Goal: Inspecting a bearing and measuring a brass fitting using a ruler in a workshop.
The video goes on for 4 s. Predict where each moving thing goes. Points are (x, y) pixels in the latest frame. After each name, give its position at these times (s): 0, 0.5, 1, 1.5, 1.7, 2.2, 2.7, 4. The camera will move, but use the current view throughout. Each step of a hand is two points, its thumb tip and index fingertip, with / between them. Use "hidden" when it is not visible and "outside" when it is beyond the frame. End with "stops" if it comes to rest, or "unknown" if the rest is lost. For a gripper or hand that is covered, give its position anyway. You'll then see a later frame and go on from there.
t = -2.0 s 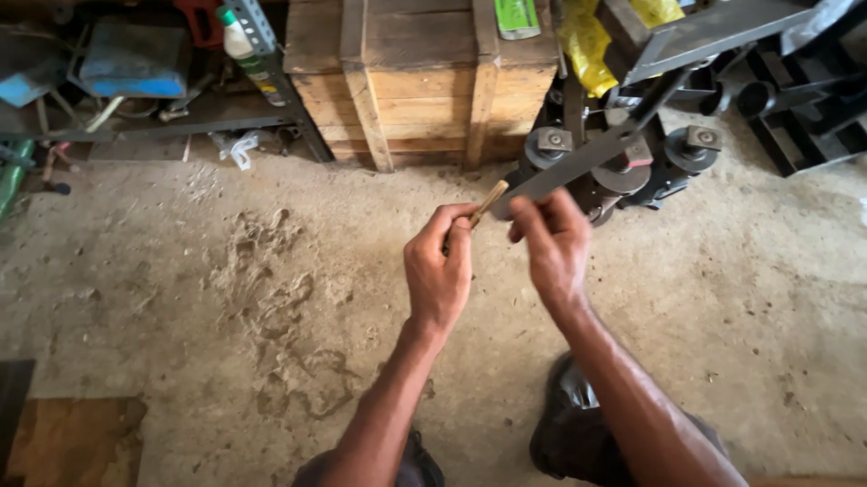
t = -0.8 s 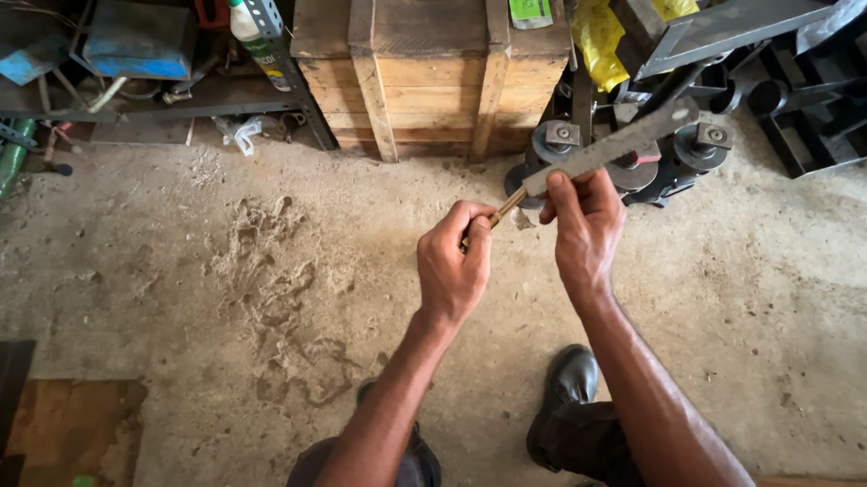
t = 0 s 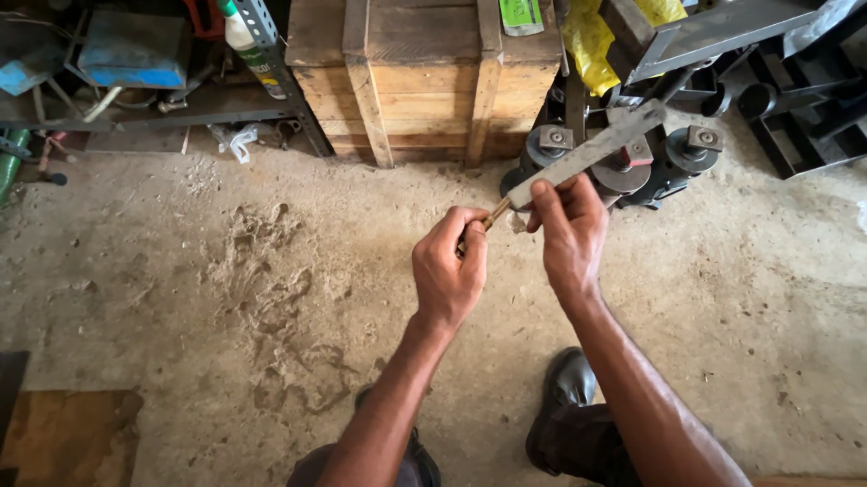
flat steel blade (ruler-like strip): (587, 154) (582, 156) (593, 147) (581, 156) (575, 155) (576, 154) (558, 163) (542, 170)
left hand: (476, 222)/(483, 218) (471, 218)/(477, 219) (465, 217)/(474, 219) (465, 218)/(472, 220) (467, 218)/(472, 218) (468, 219)/(468, 204) (470, 222)/(468, 198) (462, 219)/(463, 194)
right hand: (542, 182)/(541, 191) (529, 189)/(530, 192) (540, 180)/(541, 187) (533, 186)/(534, 192) (526, 189)/(526, 194) (528, 186)/(528, 193) (516, 194)/(516, 198) (512, 198)/(511, 207)

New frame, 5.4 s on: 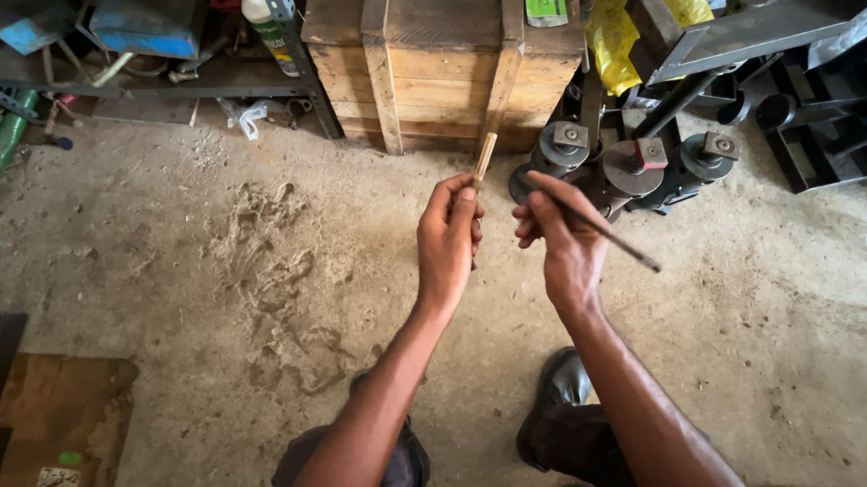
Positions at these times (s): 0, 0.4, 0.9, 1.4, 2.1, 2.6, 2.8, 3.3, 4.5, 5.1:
slender brass fitting: (478, 181) (485, 182) (489, 185) (487, 186) (481, 191) (484, 191) (477, 189) (470, 177) (451, 172) (459, 170)
flat steel blade (ruler-like strip): (593, 226) (551, 245) (532, 254) (533, 254) (516, 257) (517, 249) (545, 239) (510, 254) (501, 243) (509, 215)
left hand: (470, 194)/(477, 180) (478, 196)/(483, 190) (484, 200)/(483, 193) (483, 198)/(480, 192) (480, 203)/(476, 202) (481, 202)/(475, 200) (478, 200)/(473, 195) (480, 193)/(462, 168) (463, 186)/(443, 163) (466, 193)/(462, 174)
right hand: (540, 197)/(538, 178) (507, 211)/(511, 183) (500, 216)/(502, 188) (503, 214)/(506, 186) (497, 225)/(498, 190) (499, 217)/(500, 188) (514, 194)/(518, 175) (499, 222)/(500, 188) (496, 215)/(487, 209) (501, 211)/(503, 171)

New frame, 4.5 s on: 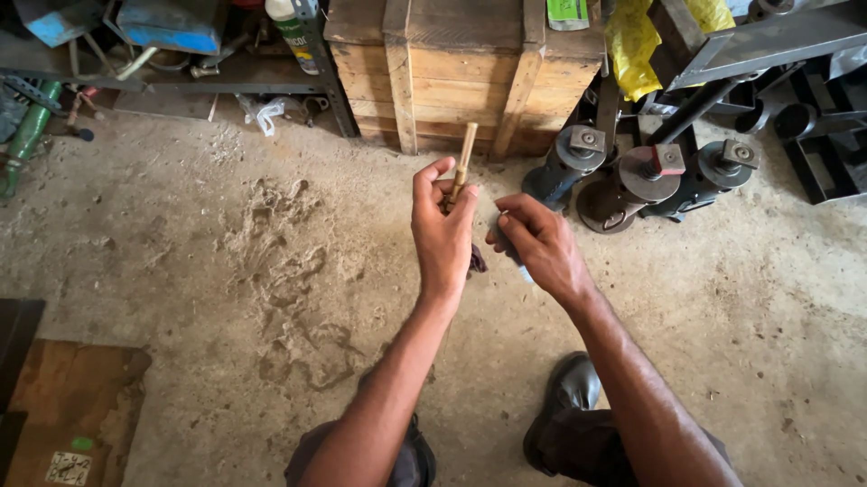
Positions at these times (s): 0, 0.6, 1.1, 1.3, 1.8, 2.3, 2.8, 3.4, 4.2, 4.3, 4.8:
slender brass fitting: (461, 173) (468, 171) (480, 176) (481, 177) (475, 183) (475, 184) (474, 185) (481, 185) (484, 185) stops
flat steel blade (ruler-like strip): (509, 243) (517, 216) (510, 237) (511, 238) (504, 235) (503, 236) (504, 236) (507, 237) (520, 237) (517, 240) (507, 248)
left hand: (472, 187)/(453, 164) (475, 194)/(472, 175) (479, 193)/(481, 170) (478, 195)/(481, 170) (474, 199)/(474, 184) (472, 202)/(475, 187) (471, 201)/(475, 188) (477, 202)/(484, 186) (477, 194)/(489, 178) stops
right hand: (505, 217)/(496, 210) (509, 212)/(512, 172) (494, 214)/(493, 184) (494, 215)/(494, 184) (487, 216)/(486, 187) (488, 217)/(487, 188) (487, 217)/(486, 189) (493, 219)/(487, 189) (507, 212)/(510, 178) (500, 215)/(505, 182) (489, 223)/(499, 184)

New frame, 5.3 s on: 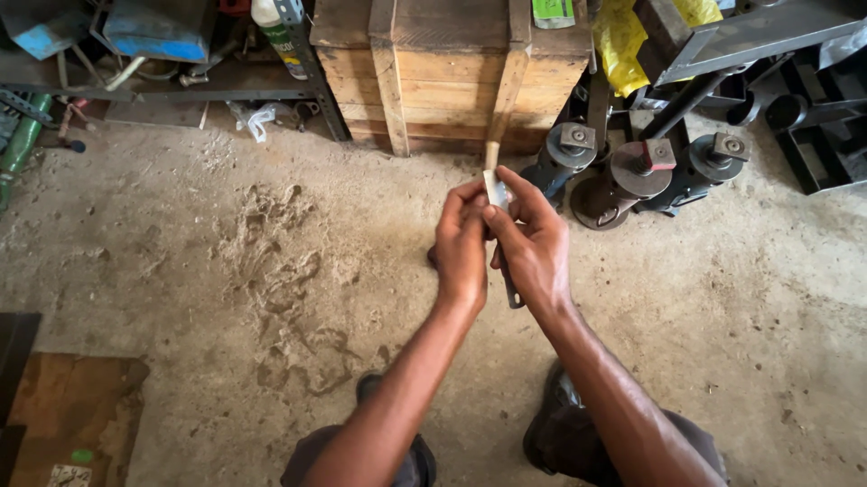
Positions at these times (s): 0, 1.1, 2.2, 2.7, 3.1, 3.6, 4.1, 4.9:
slender brass fitting: (490, 165) (476, 178) (484, 170) (486, 172) (486, 173) (480, 179) (483, 180) (470, 185)
flat steel blade (ruler-like strip): (504, 238) (500, 241) (504, 244) (506, 247) (502, 247) (505, 245) (507, 241) (542, 216)
left hand: (480, 202)/(488, 186) (472, 193)/(476, 174) (470, 197)/(481, 170) (473, 195)/(479, 164) (476, 201)/(477, 168) (479, 196)/(472, 165) (480, 204)/(477, 173) (466, 195)/(464, 167)
right hand: (488, 210)/(501, 171) (484, 211)/(498, 172) (486, 212)/(497, 177) (488, 211)/(496, 181) (489, 214)/(501, 180) (487, 210)/(500, 176) (493, 209)/(507, 175) (536, 182)/(554, 145)

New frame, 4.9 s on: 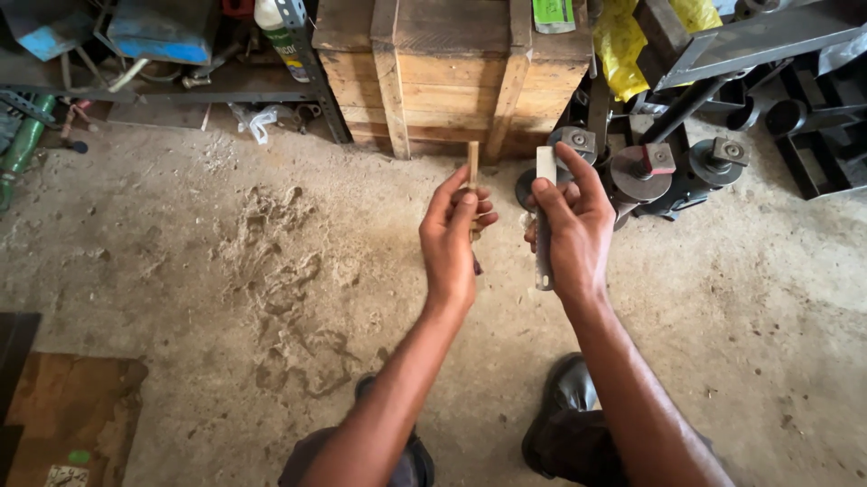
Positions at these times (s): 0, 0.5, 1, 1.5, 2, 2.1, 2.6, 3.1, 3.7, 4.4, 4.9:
slender brass fitting: (473, 187) (480, 198) (490, 195) (499, 198) (504, 201) (504, 201) (495, 203) (492, 204) (488, 184) (501, 179) (582, 192)
flat steel blade (ruler-like strip): (545, 218) (565, 194) (574, 154) (601, 150) (604, 147) (604, 146) (595, 148) (589, 158) (554, 166) (624, 159) (699, 194)
left hand: (469, 197)/(467, 169) (467, 202)/(480, 176) (486, 197)/(495, 177) (499, 205)/(505, 183) (502, 207)/(510, 189) (500, 208)/(509, 189) (486, 204)/(503, 194) (482, 202)/(500, 199) (474, 191)/(490, 188) (488, 183)/(492, 169) (573, 197)/(571, 178)
right hand: (539, 184)/(558, 148) (566, 176)/(544, 153) (574, 167)/(567, 176) (553, 171)/(559, 174) (555, 169)/(565, 178) (554, 168)/(565, 179) (543, 176)/(554, 181) (540, 183)/(551, 185) (518, 196)/(525, 190) (581, 174)/(591, 166) (650, 208)/(659, 204)

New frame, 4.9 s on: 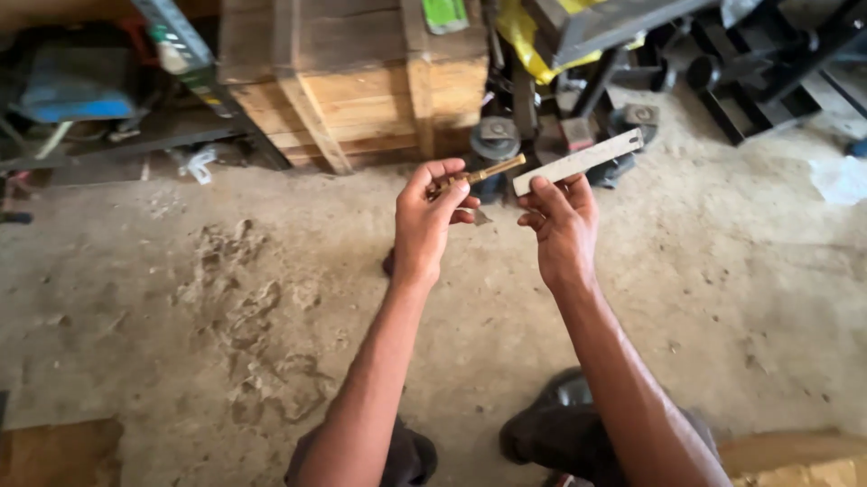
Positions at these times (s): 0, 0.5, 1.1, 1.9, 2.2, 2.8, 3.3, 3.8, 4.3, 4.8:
slender brass fitting: (473, 177) (518, 185) (509, 190) (495, 195) (497, 194) (493, 188) (500, 193) (505, 190) (507, 195) (496, 188)
flat steel blade (ruler-like strip): (578, 162) (624, 163) (603, 154) (598, 152) (588, 157) (599, 156) (606, 158) (610, 158) (601, 151) (613, 152)
left hand: (464, 184)/(462, 166) (508, 187)/(508, 176) (499, 195)/(512, 187) (485, 197)/(499, 191) (489, 197)/(499, 191) (483, 196)/(493, 188) (480, 197)/(503, 182) (495, 193)/(509, 187) (499, 198)/(510, 192) (491, 189)/(500, 180)
right hand: (539, 182)/(548, 177) (578, 180)/(584, 181) (555, 175)/(561, 172) (546, 175)/(555, 173) (539, 179)/(548, 173) (545, 175)/(552, 169) (548, 174)/(556, 168) (554, 172)/(560, 165) (547, 172)/(553, 167) (556, 171)/(564, 165)

